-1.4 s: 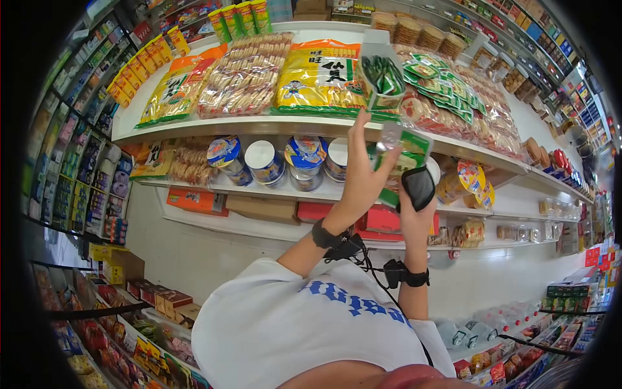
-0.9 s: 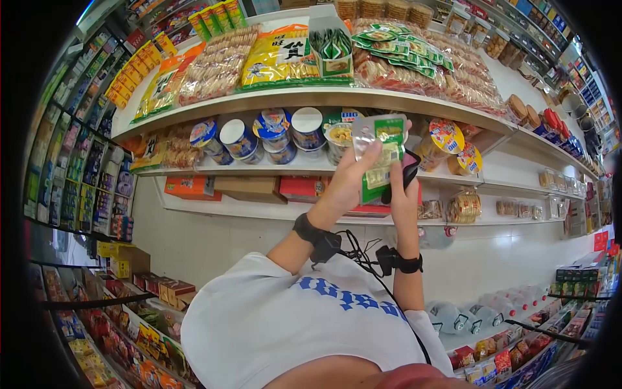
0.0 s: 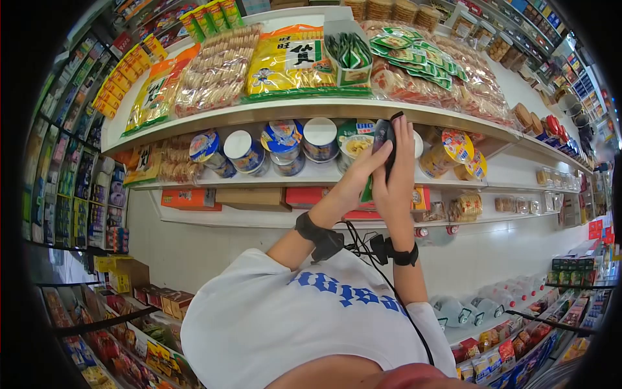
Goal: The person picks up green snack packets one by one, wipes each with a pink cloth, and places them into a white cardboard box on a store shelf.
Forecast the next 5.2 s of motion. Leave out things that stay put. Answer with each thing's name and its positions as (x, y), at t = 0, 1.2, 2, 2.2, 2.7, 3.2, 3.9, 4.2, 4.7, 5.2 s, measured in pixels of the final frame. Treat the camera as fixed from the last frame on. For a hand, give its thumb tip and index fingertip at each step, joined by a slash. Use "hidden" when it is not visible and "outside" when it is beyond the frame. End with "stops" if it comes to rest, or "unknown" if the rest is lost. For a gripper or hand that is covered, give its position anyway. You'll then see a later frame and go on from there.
pink cloth with black trim: (387, 146) (394, 93) (455, 97) (461, 101) (464, 80) (389, 95) (406, 108) (414, 113) (405, 120) (373, 111)
green snack packet: (371, 170) (385, 83) (476, 67) (476, 67) (477, 75) (367, 78) (274, 59) stops
left hand: (381, 142)/(396, 135) (363, 55)/(385, 50) (359, 46)/(350, 35) (356, 43)/(347, 34) (355, 44)/(356, 39) (353, 62)/(363, 69) (348, 43)/(339, 34) (350, 50)/(344, 48) (328, 32)/(326, 32) (312, 53)/(312, 53)
right hand: (386, 156)/(402, 122) (377, 93)/(381, 92) (458, 88)/(456, 91) (462, 94)/(466, 97) (460, 73)/(465, 77) (387, 100)/(386, 76) (415, 103)/(413, 102) (426, 108)/(422, 109) (421, 112)/(415, 112) (393, 99)/(381, 105)

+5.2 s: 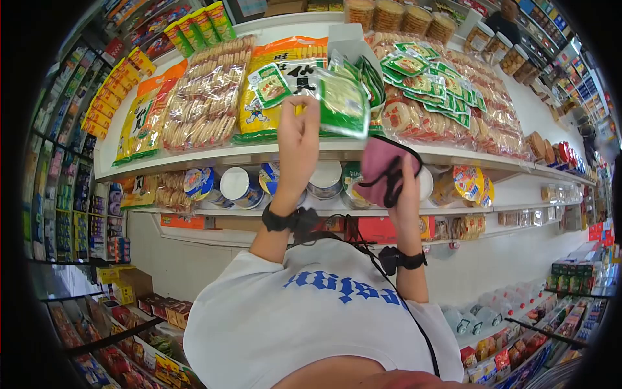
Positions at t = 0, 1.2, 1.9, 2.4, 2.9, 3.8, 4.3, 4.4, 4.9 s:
pink cloth with black trim: (387, 170) (365, 186) (455, 205) (478, 253) (473, 266) (407, 230) (356, 220) (358, 219) (405, 195)
green snack packet: (342, 103) (303, 185) (424, 205) (465, 215) (459, 214) (381, 188) (260, 89) (269, 88) (268, 102)
left hand: (316, 107)/(316, 106) (277, 172)/(291, 144) (439, 227)/(439, 197) (473, 239)/(467, 210) (455, 223)/(484, 214) (378, 199)/(381, 188) (258, 91)/(240, 79) (257, 88)/(229, 77) (338, 80)/(323, 81)
right hand: (411, 158)/(396, 162) (378, 192)/(373, 178) (456, 217)/(454, 193) (473, 255)/(467, 239) (458, 276)/(475, 249) (395, 215)/(388, 223) (371, 200)/(364, 198) (374, 201)/(372, 194) (413, 187)/(412, 176)

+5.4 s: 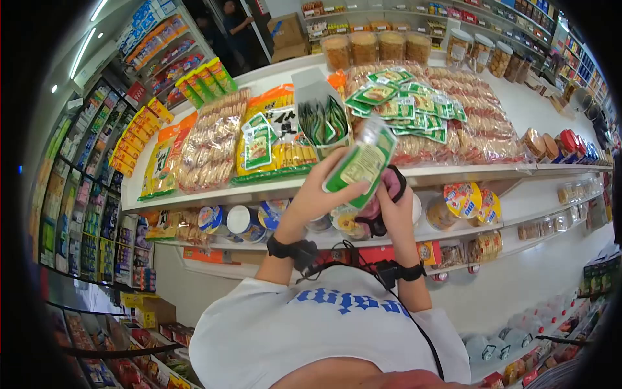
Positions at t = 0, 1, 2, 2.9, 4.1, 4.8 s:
pink cloth with black trim: (385, 196) (326, 185) (318, 257) (461, 315) (283, 218) (368, 185)
green snack packet: (362, 163) hidden (335, 221) (448, 288) (292, 185) (258, 137)
left hand: (363, 182)/(359, 152) (323, 213)/(331, 187) (297, 227)/(333, 220) (433, 308)/(434, 280) (269, 197)/(292, 190) (271, 132)/(257, 133)
right hand: (377, 181)/(378, 169) (313, 191)/(317, 166) (302, 269)/(316, 235) (434, 318)/(447, 295) (277, 233)/(276, 201) (399, 180)/(392, 168)

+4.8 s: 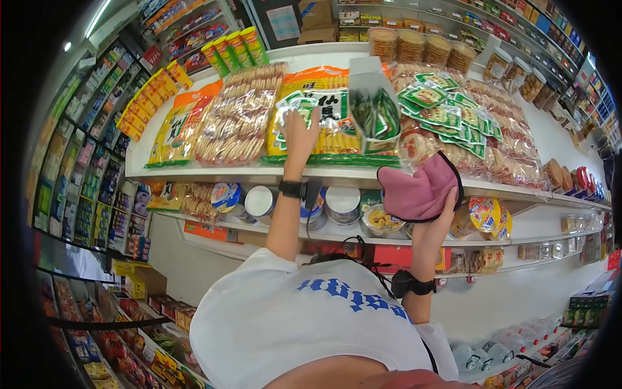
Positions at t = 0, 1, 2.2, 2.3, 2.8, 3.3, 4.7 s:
pink cloth with black trim: (420, 190) (448, 173) (429, 196) (420, 202) (399, 225) (374, 235) (434, 298)
green snack packet: hidden hidden (414, 165) (410, 175) (333, 199) (363, 229) (437, 243)
left hand: (314, 114)/(296, 112) (431, 164)/(433, 158) (397, 163)/(393, 155) (390, 175)/(387, 160) (314, 184)/(326, 169) (349, 243)/(382, 221) (411, 256)/(443, 248)
right hand: (453, 191)/(443, 176) (442, 182)/(452, 169) (424, 183)/(415, 171) (404, 188)/(403, 182) (379, 232)/(398, 222) (368, 247)/(384, 215) (414, 311)/(443, 282)

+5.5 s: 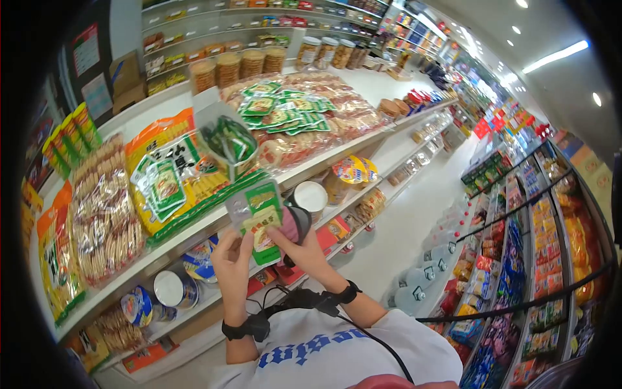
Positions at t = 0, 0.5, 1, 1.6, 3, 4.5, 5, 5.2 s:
pink cloth with black trim: (292, 230) (297, 210) (309, 201) (316, 192) (282, 217) (398, 212) (379, 221) (373, 202)
green snack packet: (259, 220) (177, 183) (171, 159) stops
green snack packet: hidden hidden hidden (213, 131) (209, 248) (386, 198) (383, 207) (382, 210)
left hand: (251, 237)/(248, 242) (165, 191)/(161, 190) (230, 141)/(218, 141) (211, 132)/(208, 137) (192, 236)/(192, 210) (408, 207)/(387, 179) (347, 204)/(359, 189) (349, 210)/(350, 197)
right hand: (271, 231)/(272, 213) (284, 212)/(289, 195) (300, 202)/(304, 186) (318, 186)/(315, 177) (278, 225)/(285, 211) (391, 221)/(388, 209) (372, 234)/(378, 201) (366, 210)/(377, 176)

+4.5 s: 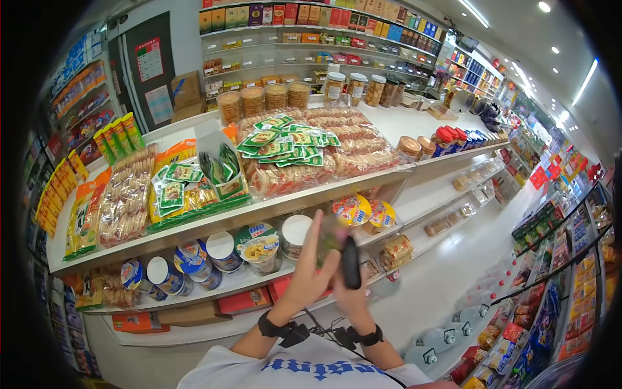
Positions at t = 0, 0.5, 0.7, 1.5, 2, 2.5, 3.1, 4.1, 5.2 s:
pink cloth with black trim: (348, 258) (282, 256) (290, 237) (351, 270) (337, 281) (300, 267) (233, 248) (274, 205) (270, 214)
green snack packet: (330, 238) (324, 247) (322, 250) (312, 264) (295, 272) (288, 270) (242, 254) (186, 194) (186, 194)
left hand: (337, 251)/(320, 215) (259, 231)/(294, 222) (269, 239)/(286, 229) (319, 266)/(307, 265) (299, 263)/(300, 261) (278, 266)/(281, 264) (208, 240)/(212, 235) (170, 164)/(160, 165) (215, 165)/(216, 147)
right hand: (333, 267)/(336, 253) (277, 269)/(280, 233) (283, 243)/(300, 209) (338, 264)/(337, 263) (319, 282)/(323, 273) (281, 271)/(282, 263) (220, 248)/(222, 251) (267, 197)/(267, 197) (263, 206)/(263, 205)

